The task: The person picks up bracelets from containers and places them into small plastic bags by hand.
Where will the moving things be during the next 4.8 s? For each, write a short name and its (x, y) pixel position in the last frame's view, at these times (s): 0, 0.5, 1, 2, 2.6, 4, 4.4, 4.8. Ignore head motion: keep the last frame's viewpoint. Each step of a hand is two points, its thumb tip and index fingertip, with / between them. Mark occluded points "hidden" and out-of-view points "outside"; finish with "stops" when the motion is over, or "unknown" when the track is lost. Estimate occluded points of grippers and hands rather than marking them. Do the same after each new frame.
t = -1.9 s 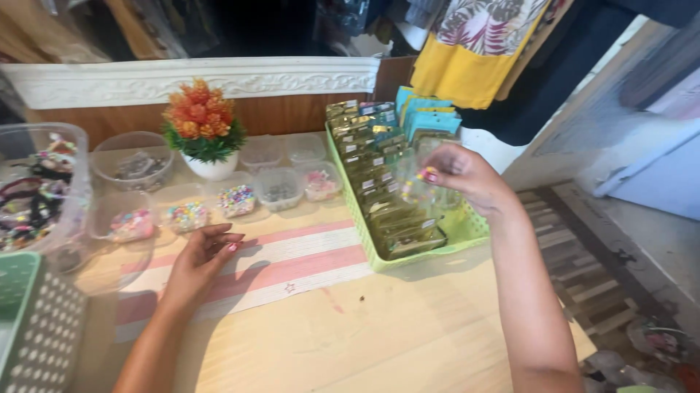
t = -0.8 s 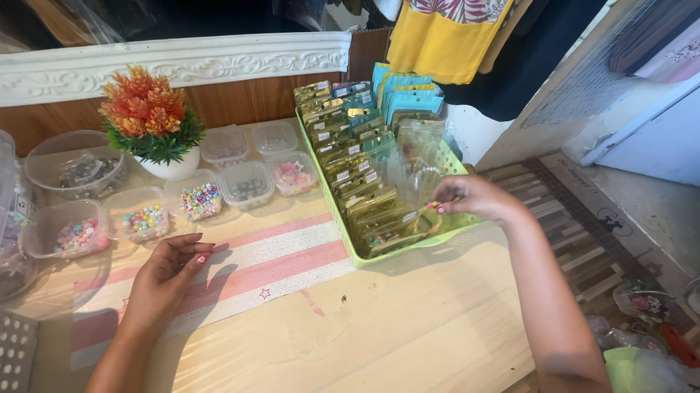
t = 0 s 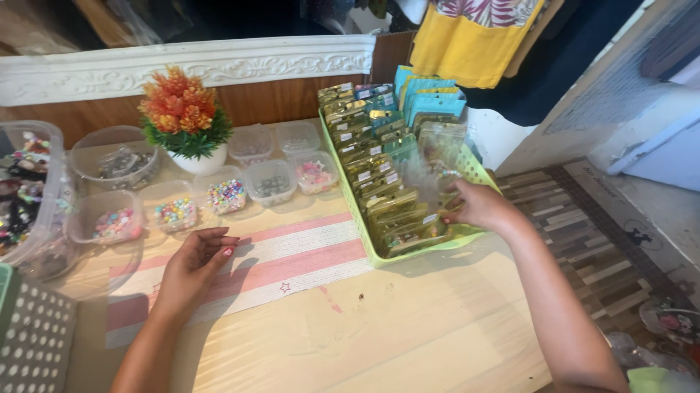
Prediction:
small clear plastic bag: hidden hidden hidden outside outside (154, 237) (166, 241) (165, 245)
left hand: (229, 251)/(226, 233) (234, 251)/(228, 236) (234, 245)/(228, 230) (236, 249)/(232, 235) (236, 255)/(228, 232) (125, 220)/(113, 213) (166, 234)/(116, 198) (155, 229)/(124, 205)
right hand: (444, 222)/(448, 192) (363, 214)/(354, 175) outside outside outside (176, 234)/(168, 230) (171, 230)/(167, 209) (170, 230)/(171, 217)

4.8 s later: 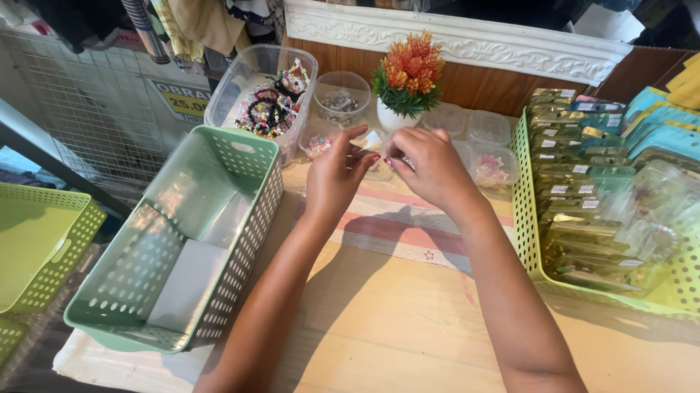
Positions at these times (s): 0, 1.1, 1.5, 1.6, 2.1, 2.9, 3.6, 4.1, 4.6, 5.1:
small clear plastic bag: (378, 175) (385, 214) (383, 209) (381, 205) (373, 208) (353, 214) (366, 204) (382, 216) (378, 254) (365, 190)
black bead bracelet: (266, 112) (266, 112) (266, 112) (266, 112) (266, 112) (264, 110) (367, 137) (397, 155) (403, 153) (394, 183)
left hand: (374, 158)/(363, 130) (379, 183)/(411, 187) (371, 174)/(406, 176) (369, 170)/(400, 174) (368, 179)/(389, 176) (363, 176)/(384, 173) (358, 180)/(374, 162) (373, 185)/(386, 173) (374, 271)/(376, 235) (368, 176)/(355, 149)
right hand: (390, 164)/(398, 153) (401, 195)/(390, 198) (391, 167)/(387, 171) (384, 165)/(384, 164) (301, 120)/(305, 110) (269, 97)/(268, 97) (375, 119)/(362, 114) (402, 138)/(393, 129) (409, 137)/(399, 125) (377, 179)/(381, 174)

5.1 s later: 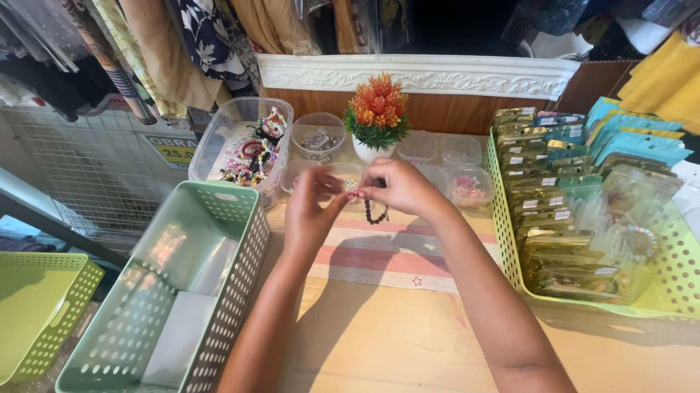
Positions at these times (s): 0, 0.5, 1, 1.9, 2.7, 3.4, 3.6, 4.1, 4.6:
small clear plastic bag: (350, 213) (357, 215) (379, 221) (381, 228) (381, 232) (346, 175) (347, 183) (333, 170) (332, 170)
black bead bracelet: (375, 203) (395, 164) (394, 174) (385, 196) (385, 227) (355, 192) (354, 191) (344, 184) (344, 185)
left hand: (351, 199)/(336, 175) (348, 197)/(342, 174) (361, 212)/(367, 198) (369, 212)/(361, 213) (370, 215)/(356, 209) (345, 195)/(334, 176) (342, 194)/(336, 185) (334, 189)/(329, 185) (328, 186)/(321, 178)
right hand: (359, 201)/(363, 196) (388, 164)/(372, 144) (393, 160)/(380, 150) (382, 194)/(369, 187) (367, 202)/(365, 195) (370, 184)/(363, 161) (357, 203)/(348, 172) (350, 181)/(350, 169) (348, 180)/(352, 168)

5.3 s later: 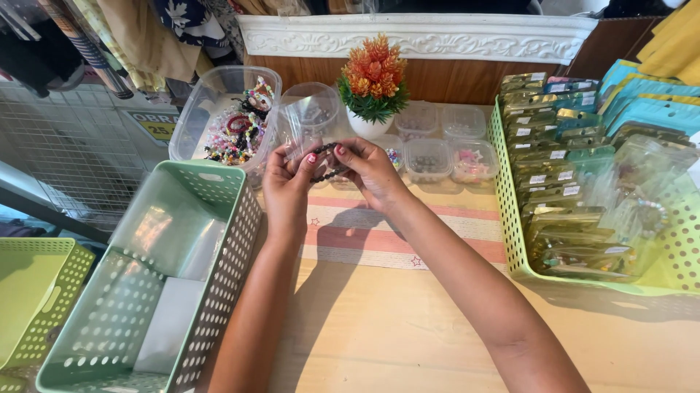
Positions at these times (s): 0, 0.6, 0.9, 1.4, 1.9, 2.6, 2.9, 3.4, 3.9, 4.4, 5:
small clear plastic bag: (313, 142) (333, 160) (337, 146) (324, 145) (330, 147) (477, 140) (699, 190) (623, 246) (629, 240) (632, 234) hidden
black bead bracelet: (326, 162) (334, 180) (352, 168) (333, 166) (333, 165) (477, 168) (682, 212) (621, 266) (624, 262) (632, 255) hidden
left hand: (311, 155)/(300, 141) (336, 171)/(342, 164) (331, 173)/(334, 169) (330, 170)/(320, 156) (326, 169)/(320, 156) (350, 174)/(359, 167) (355, 184)/(362, 177) (356, 190)/(361, 182) (365, 195)/(368, 184) (371, 195)/(375, 185) (365, 191)/(369, 183)
right hand: (341, 150)/(339, 146) (342, 158)/(338, 149) (353, 141)/(356, 139) (340, 165)/(342, 154) (341, 157)/(338, 149) (498, 158)/(502, 143) outside (622, 270)/(625, 261) (629, 273)/(646, 224) (635, 260)/(641, 223) (532, 201)/(540, 191)

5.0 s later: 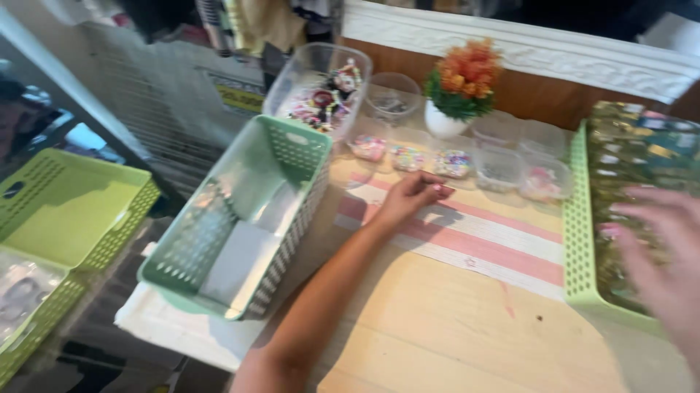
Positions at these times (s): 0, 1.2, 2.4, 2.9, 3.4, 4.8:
small clear plastic bag: hidden (232, 223) (391, 118) (410, 145) (412, 167) (423, 201)
left hand: (435, 188)/(440, 182) (427, 184)/(435, 180) (351, 132)/(376, 118) (389, 150)/(390, 137) (401, 160)/(398, 149) (408, 177)/(438, 182)
right hand: (616, 228)/(627, 220) (250, 238)/(247, 222) (415, 149)/(417, 149) (423, 150)/(436, 108) (424, 154)/(438, 140) (427, 178)/(420, 172)

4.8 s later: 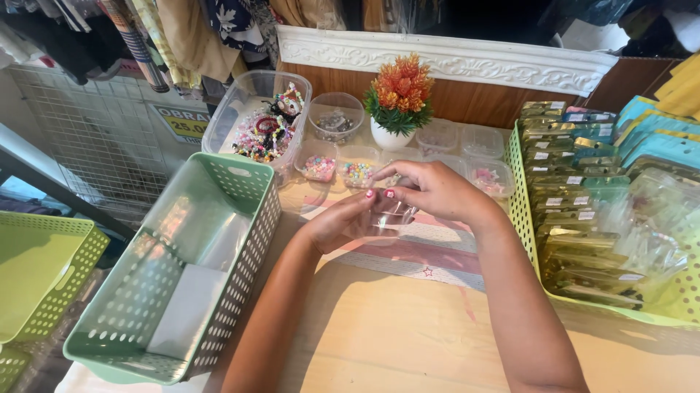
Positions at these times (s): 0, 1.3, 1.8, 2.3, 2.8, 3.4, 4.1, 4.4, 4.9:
small clear plastic bag: (388, 216) hidden hidden hidden (337, 184) (345, 162) (349, 186) (348, 178) (341, 169)
white and pastel bead bracelet: hidden hidden hidden (240, 136) (321, 155) (346, 163) (354, 181) (350, 173) (347, 175)
left hand: (370, 193)/(401, 194) (368, 189)/(386, 186) (365, 185)/(387, 184) (370, 191)/(389, 188) (320, 165)/(340, 157) (342, 174)/(348, 157) (349, 175)/(353, 161) (347, 175)/(342, 152) (341, 170)/(336, 150)
right hand: (388, 193)/(381, 187) (271, 132)/(259, 127) (270, 126)/(267, 125) (240, 128)/(244, 124) (334, 129)/(329, 133) (360, 154)/(357, 153) (356, 185)/(355, 168) (359, 166)/(364, 156) (360, 164)/(362, 156)

